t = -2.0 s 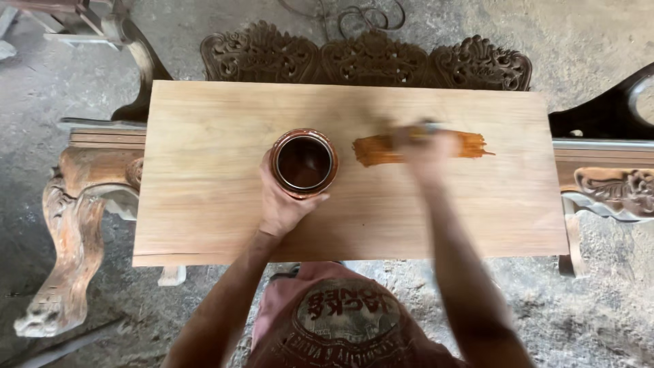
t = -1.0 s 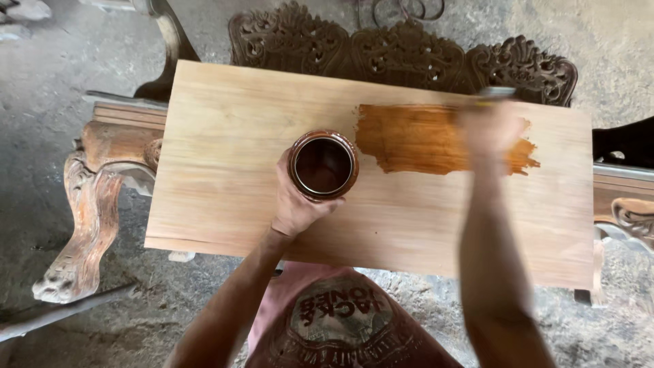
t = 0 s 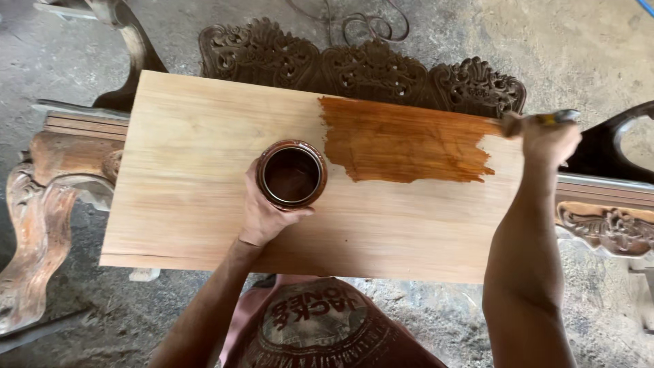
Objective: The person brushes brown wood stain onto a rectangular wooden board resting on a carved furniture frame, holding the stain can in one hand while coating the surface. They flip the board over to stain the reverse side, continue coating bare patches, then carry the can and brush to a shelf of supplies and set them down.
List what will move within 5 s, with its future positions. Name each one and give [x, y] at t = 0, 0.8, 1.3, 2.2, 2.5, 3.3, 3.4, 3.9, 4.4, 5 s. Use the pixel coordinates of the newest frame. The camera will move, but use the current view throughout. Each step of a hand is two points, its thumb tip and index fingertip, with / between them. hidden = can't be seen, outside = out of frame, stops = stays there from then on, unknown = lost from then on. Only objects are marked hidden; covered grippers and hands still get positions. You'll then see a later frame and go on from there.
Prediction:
open can of brown wood stain: [291, 175] [273, 178] [271, 175] [291, 169] [306, 171] [283, 178] [283, 175] [283, 171] [286, 172] [303, 179]
yellow-handled paintbrush: [536, 122] [525, 137] [513, 169] [291, 160] [358, 162] [424, 228] [496, 225] [479, 190] [449, 247] [448, 246]
left hand: [312, 213]/[261, 156] [299, 215]/[250, 161] [296, 215]/[245, 161] [320, 204]/[272, 147] [321, 207]/[272, 152] [306, 216]/[260, 162] [305, 214]/[260, 160] [306, 210]/[260, 155] [306, 217]/[257, 153] [323, 212]/[278, 152]
right hand: [523, 105]/[523, 115] [506, 132]/[511, 139] [494, 160]/[493, 172] [281, 167]/[286, 159] [338, 161]/[346, 157] [468, 250]/[438, 233] [483, 210]/[485, 211] [474, 183]/[480, 191] [445, 242]/[449, 244] [430, 239]/[438, 236]

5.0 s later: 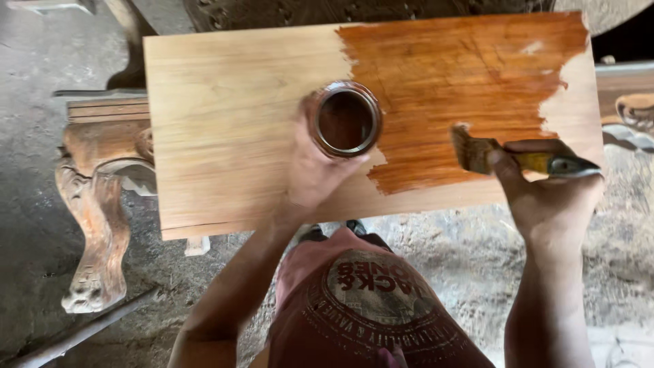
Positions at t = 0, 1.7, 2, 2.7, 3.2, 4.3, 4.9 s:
open can of brown wood stain: [345, 120] [322, 116] [322, 116] [306, 116] [307, 115] [314, 117] [312, 120]
yellow-handled paintbrush: [521, 159] [477, 199] [592, 194] [557, 157] [505, 141] [591, 55] [622, 43]
left hand: [371, 152]/[314, 95] [353, 149]/[302, 101] [352, 149]/[302, 102] [338, 150]/[287, 106] [336, 150]/[283, 104] [348, 149]/[284, 100] [346, 152]/[280, 104]
right hand: [498, 156]/[507, 152] [486, 204]/[476, 201] [594, 186]/[593, 186] [558, 157]/[551, 159] [526, 139]/[525, 140] [601, 42]/[582, 59] [616, 41]/[610, 44]

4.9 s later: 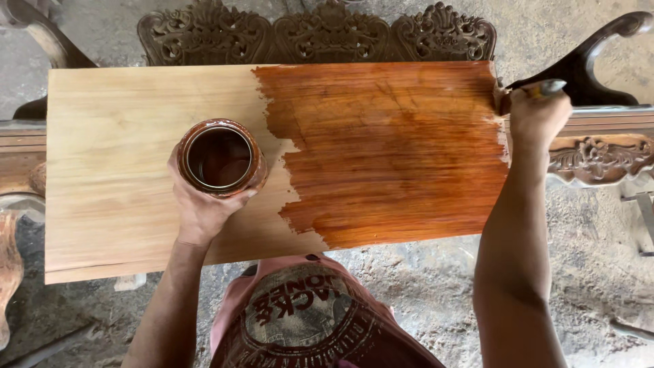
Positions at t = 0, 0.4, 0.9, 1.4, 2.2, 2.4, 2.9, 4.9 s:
open can of brown wood stain: [220, 157] [217, 159] [216, 161] [214, 161] [197, 173] [127, 212] [46, 228] outside
yellow-handled paintbrush: [526, 93] [520, 84] [534, 180] [543, 183] [429, 80] [313, 140] [42, 243] [262, 250]
left hand: [258, 190]/[185, 141] [256, 192]/[184, 141] [254, 196]/[187, 148] [252, 193]/[185, 144] [238, 200]/[166, 158] [183, 231]/[92, 208] [95, 252]/outside [11, 287]/outside
right hand: [521, 91]/[516, 93] [524, 75]/[517, 74] [546, 174]/[541, 174] [523, 176]/[536, 190] [425, 81]/[427, 87] [308, 143]/[310, 139] [37, 255]/[20, 237] [267, 253]/[249, 250]

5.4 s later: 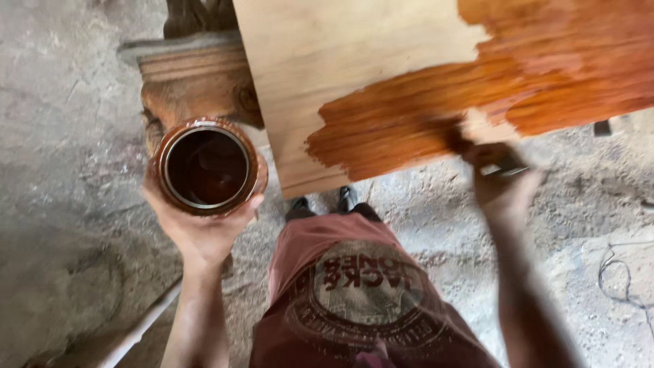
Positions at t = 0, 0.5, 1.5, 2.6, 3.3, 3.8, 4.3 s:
open can of brown wood stain: [207, 168] [213, 163] [196, 173] [186, 203] [185, 195] [190, 195] [205, 194]
yellow-handled paintbrush: [483, 157] [487, 123] [367, 195] [291, 134] [403, 156] [354, 145] [309, 136]
left hand: [259, 199]/[166, 162] [265, 194]/[170, 150] [251, 201]/[158, 169] [240, 222]/[141, 203] [236, 216]/[135, 200] [240, 214]/[142, 199] [254, 214]/[160, 193]
right hand: [488, 146]/[467, 145] [473, 130]/[476, 132] [367, 200]/[361, 206] [281, 155]/[280, 154] [387, 166]/[388, 163] [327, 149]/[327, 148] [310, 119]/[312, 121]

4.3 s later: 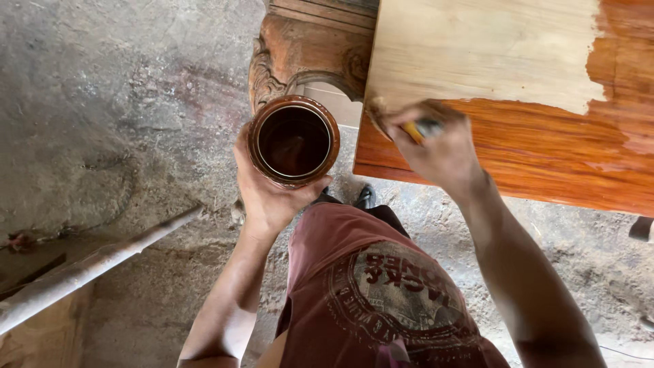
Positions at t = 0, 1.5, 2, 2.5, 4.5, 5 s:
open can of brown wood stain: [293, 141] [387, 100] [308, 45] [315, 47] [317, 52] [316, 57]
yellow-handled paintbrush: [405, 125] [561, 128] [436, 107] [493, 124] outside outside
left hand: [328, 178]/[254, 122] [400, 140]/[347, 60] [340, 93]/[280, 19] [339, 95]/[278, 14] [339, 93]/[286, 16] [338, 94]/[284, 21]
right hand: [412, 109]/[415, 112] [573, 121]/[585, 109] [465, 112]/[449, 111] [523, 128]/[493, 128] outside outside

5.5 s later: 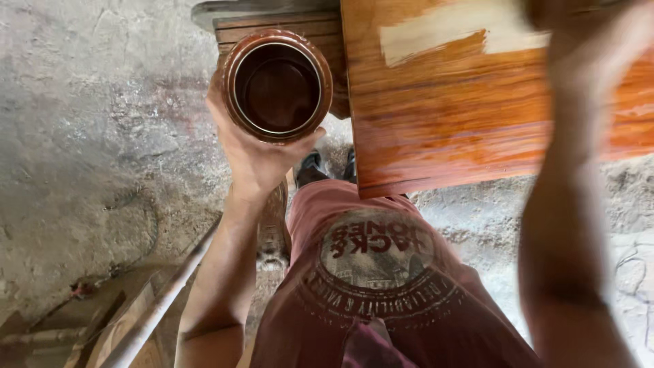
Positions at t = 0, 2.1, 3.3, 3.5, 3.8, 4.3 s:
open can of brown wood stain: [277, 86] [278, 77] [282, 70] [282, 70] [280, 70] [273, 71]
yellow-handled paintbrush: [552, 10] outside outside [512, 18] outside outside
left hand: [322, 128]/[230, 74] [320, 120]/[228, 52] [329, 105]/[244, 44] [327, 103]/[241, 45] [327, 106]/[243, 44] [321, 110]/[237, 45]
right hand: outside outside outside [549, 4]/outside [649, 1]/outside [653, 30]/outside

